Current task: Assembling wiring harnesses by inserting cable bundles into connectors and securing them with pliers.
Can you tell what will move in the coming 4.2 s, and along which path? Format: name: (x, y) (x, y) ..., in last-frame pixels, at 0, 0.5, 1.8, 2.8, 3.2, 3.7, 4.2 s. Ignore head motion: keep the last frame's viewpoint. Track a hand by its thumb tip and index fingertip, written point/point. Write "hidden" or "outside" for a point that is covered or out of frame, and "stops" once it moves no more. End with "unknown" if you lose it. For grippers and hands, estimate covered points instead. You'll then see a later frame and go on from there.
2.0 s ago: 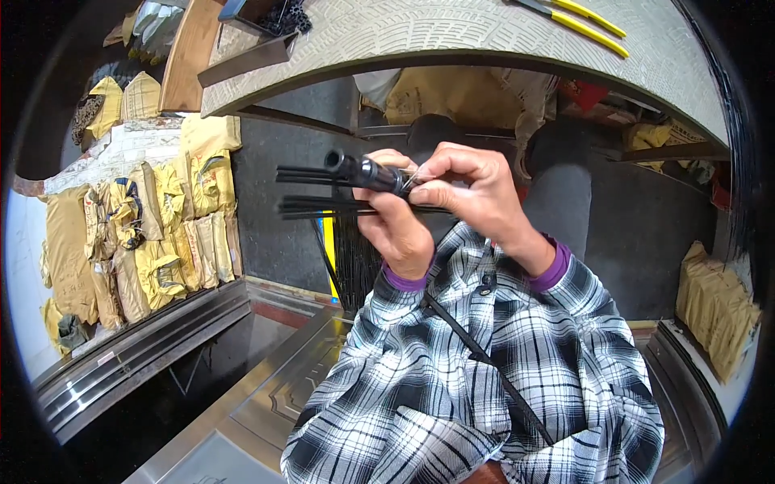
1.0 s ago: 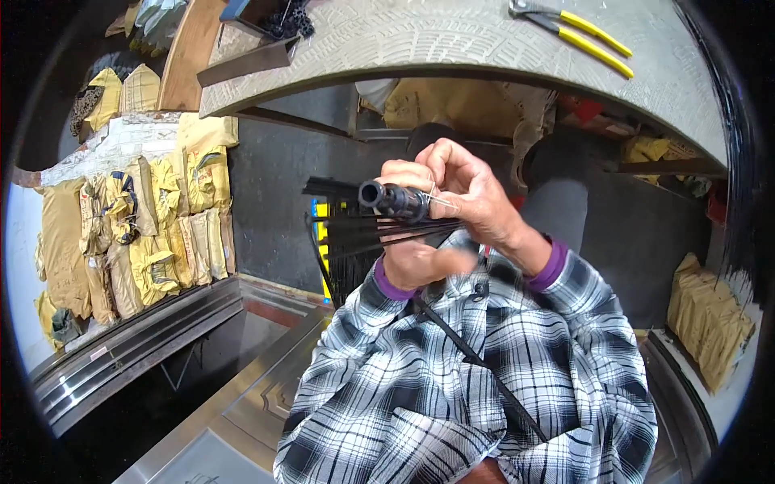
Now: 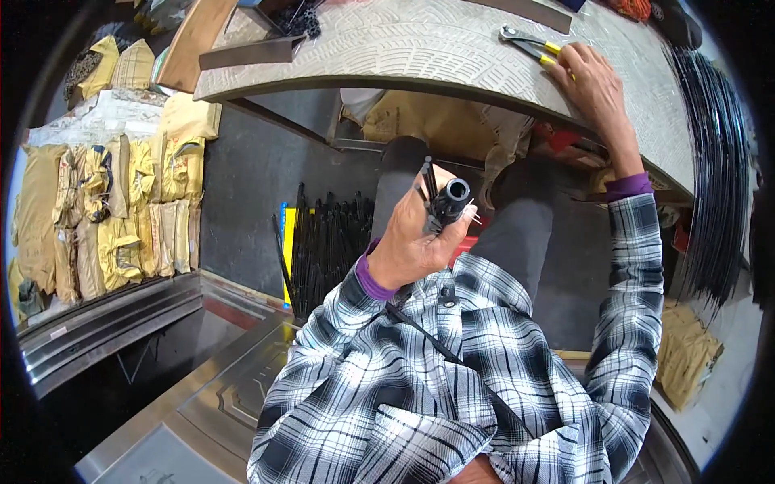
yellow-handled pliers: (545, 53) (508, 187) (553, 187) (534, 233) (523, 259) (531, 267) (521, 235)
bundle of black rods with tubular connector: (443, 206) (441, 217) (432, 199) (450, 223) (440, 252) (448, 254) (438, 238)
left hand: (466, 212)/(456, 200) (463, 214)/(453, 203) (462, 208)/(453, 194) (463, 236)/(465, 199) (476, 279)/(486, 229) (476, 279)/(491, 228) (478, 272)/(478, 214)
right hand: (551, 65)/(566, 58) (482, 225)/(494, 209) (530, 169)/(509, 154) (555, 253)/(538, 230) (536, 277)/(537, 232) (548, 293)/(541, 239) (546, 246)/(535, 222)

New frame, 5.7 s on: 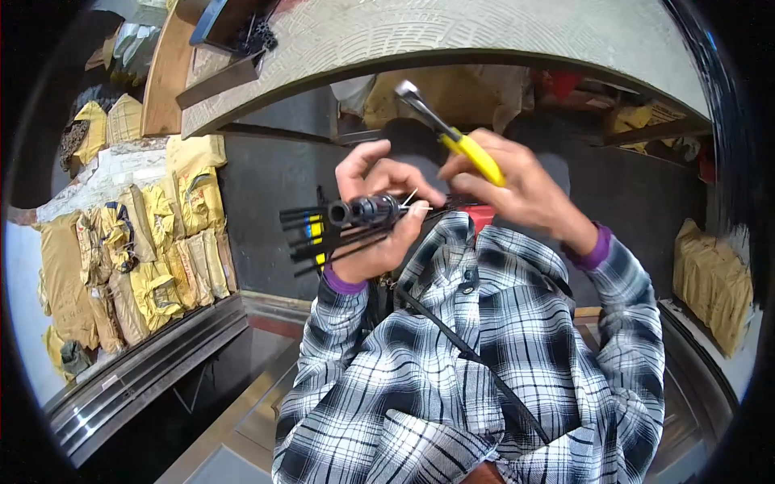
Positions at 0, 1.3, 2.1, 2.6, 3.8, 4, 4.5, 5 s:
yellow-handled pliers: (455, 142) (491, 215) (480, 185) (465, 208) outside outside outside outside
bundle of black rods with tubular connector: (366, 221) (374, 227) (379, 198) (384, 149) (372, 156) (377, 158) (371, 154) (351, 141)
left hand: (423, 205)/(382, 142) (437, 246)/(429, 182) (399, 212)/(421, 167) (356, 156)/(436, 152) (356, 156)/(412, 138) (361, 157)/(416, 141) (356, 150)/(410, 137) (335, 145)/(398, 115)
right hand: (466, 185)/(455, 164) (524, 236)/(505, 172) (521, 193)/(496, 170) (505, 225)/(492, 261) outside outside outside (438, 8)/(439, 1)

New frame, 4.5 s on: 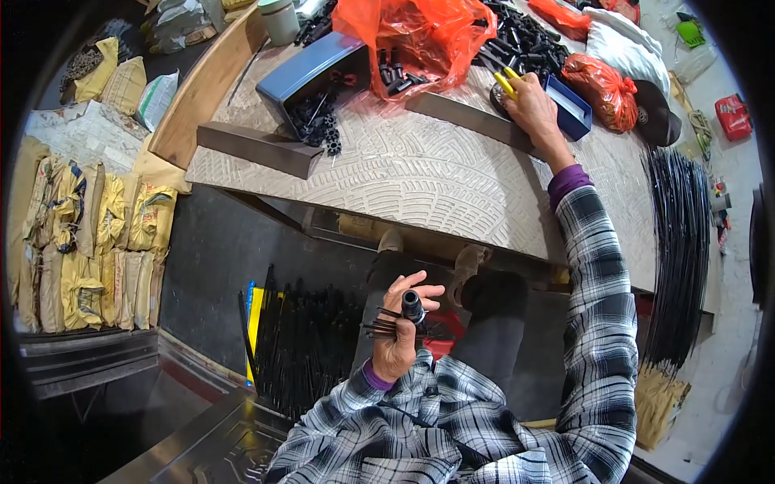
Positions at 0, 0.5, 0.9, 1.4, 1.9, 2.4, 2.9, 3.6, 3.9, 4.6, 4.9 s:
yellow-handled pliers: (504, 76) (546, 184) (511, 354) (549, 394) (541, 393) (535, 387) (531, 393) (506, 362) (514, 358) (511, 386) (511, 383)
bundle of black rods with tubular connector: (407, 319) (407, 315) (452, 384) (470, 417) (459, 415) (455, 416) (447, 411) (434, 379) (433, 380) (427, 397) (432, 399)
left hand: (407, 322)/(435, 307) (408, 327)/(442, 296) (458, 394)/(478, 360) (474, 438)/(488, 392) (465, 436)/(478, 390) (464, 435)/(478, 388) (455, 428)/(469, 376) (438, 396)/(459, 353) (437, 396)/(459, 347) (424, 413)/(461, 371) (433, 415)/(456, 372)
right hand: (504, 95)/(509, 87) (515, 221)/(516, 211) (477, 367)/(490, 356) (491, 419)/(493, 400) (483, 415)/(485, 393) (480, 411)/(482, 394) (472, 408)/(473, 395) (521, 355)/(518, 342) (536, 350)/(529, 328) (530, 402)/(522, 392) (537, 396)/(520, 386)

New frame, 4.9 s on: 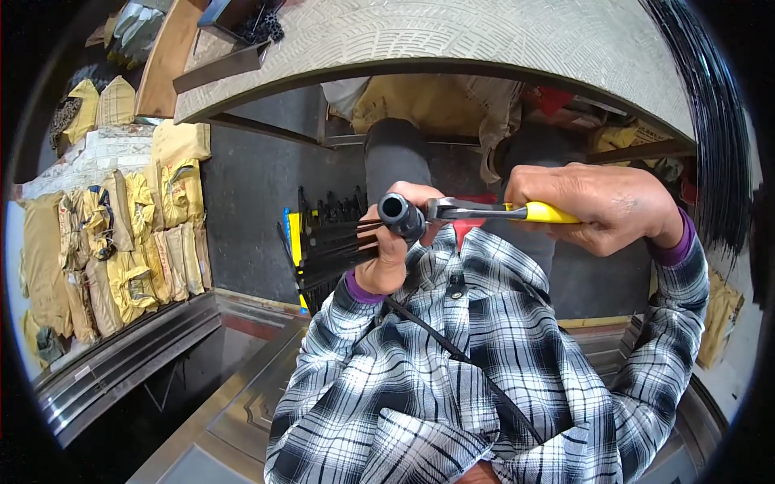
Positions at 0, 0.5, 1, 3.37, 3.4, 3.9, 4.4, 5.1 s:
yellow-handled pliers: (515, 212) (517, 211) (496, 194) (522, 24) stops
bundle of black rods with tubular connector: (394, 227) (390, 224) (379, 203) (458, 145) (458, 148) (395, 174) (400, 111) (556, 92)
small black ring connector: hidden hidden hidden hidden hidden hidden (350, 4) (556, 57)
left hand: (379, 237)/(433, 200) (379, 226)/(438, 192) (366, 209)/(423, 177) (442, 152)/(431, 137) (446, 160)/(438, 141) (399, 181)/(400, 163) (408, 122)/(396, 87) (568, 105)/(556, 69)
right hand: (561, 238)/(528, 216) (558, 233)/(524, 212) (527, 220)/(503, 202) (449, 166)/(472, 160) (445, 172)/(472, 164) (280, 12)/(289, 5) outside (571, 54)/(562, 48)

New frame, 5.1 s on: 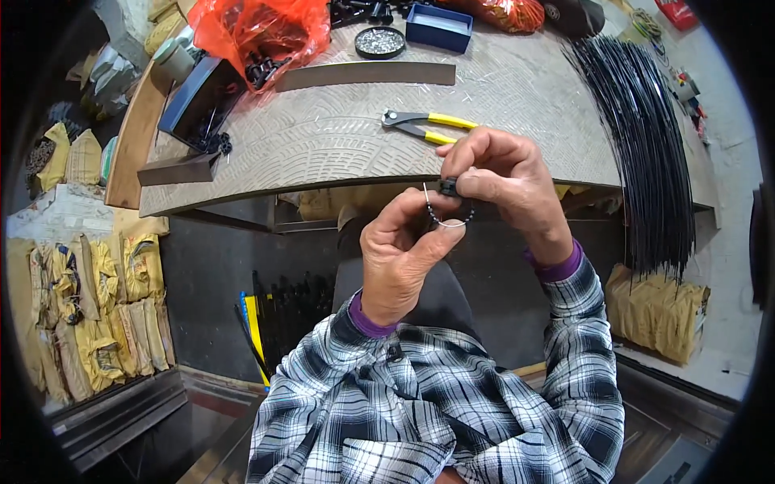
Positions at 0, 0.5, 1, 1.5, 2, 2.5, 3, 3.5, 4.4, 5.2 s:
yellow-handled pliers: (431, 127) (431, 127) (431, 127) (431, 127) (431, 127) (431, 127) (431, 127) (431, 127) (431, 127) (413, 237)
bundle of black rods with tubular connector: (447, 223) (445, 210) (430, 212) (423, 232) (394, 273) (351, 330) (319, 322) (328, 293) (350, 318) (334, 312)
small black ring connector: (451, 186) (458, 183) (439, 194) (439, 215) (394, 245) (350, 311) (318, 309) (317, 281) (339, 311) (319, 289)
left hand: (458, 232)/(448, 201) (465, 218)/(454, 194) (436, 228)/(428, 194) (438, 242)/(426, 198) (394, 271)/(383, 235) (325, 331)/(348, 287) (309, 330)/(325, 297) (327, 288)/(310, 253) (373, 341)/(361, 301) (312, 309)/(350, 288)
right hand: (464, 182)/(457, 175) (476, 191)/(467, 172) (456, 208)/(449, 186) (448, 224)/(446, 205) (401, 272)/(413, 258) (361, 332)/(364, 295) (343, 322)/(343, 293) (331, 291)/(324, 271) (366, 303)/(350, 295) (426, 229)/(394, 215)

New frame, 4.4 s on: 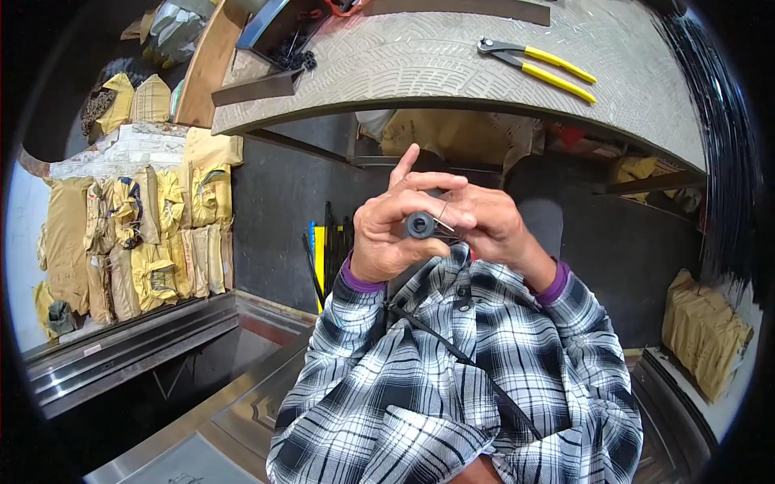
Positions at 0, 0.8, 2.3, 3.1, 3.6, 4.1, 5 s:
yellow-handled pliers: (535, 64) (506, 156) (537, 285) (525, 237) (526, 161) outside (481, 151)
bundle of black rods with tubular connector: (430, 235) (414, 223) (457, 281) (446, 254) (431, 221) (432, 209) (412, 201)
small black ring connector: (419, 225) (402, 195) (458, 272) (444, 242) (422, 201) (435, 192) (405, 181)
left hand: (452, 258)/(445, 216) (392, 211)/(434, 202) (473, 314)/(500, 246) (480, 285)/(479, 219) (419, 206)/(449, 174) (429, 196)/(463, 171) (374, 186)/(434, 172)
right hand: (447, 225)/(433, 211) (522, 149)/(492, 127) (560, 300)/(546, 277) (553, 252)/(537, 226) (522, 189)/(516, 194) outside (433, 200)/(437, 175)

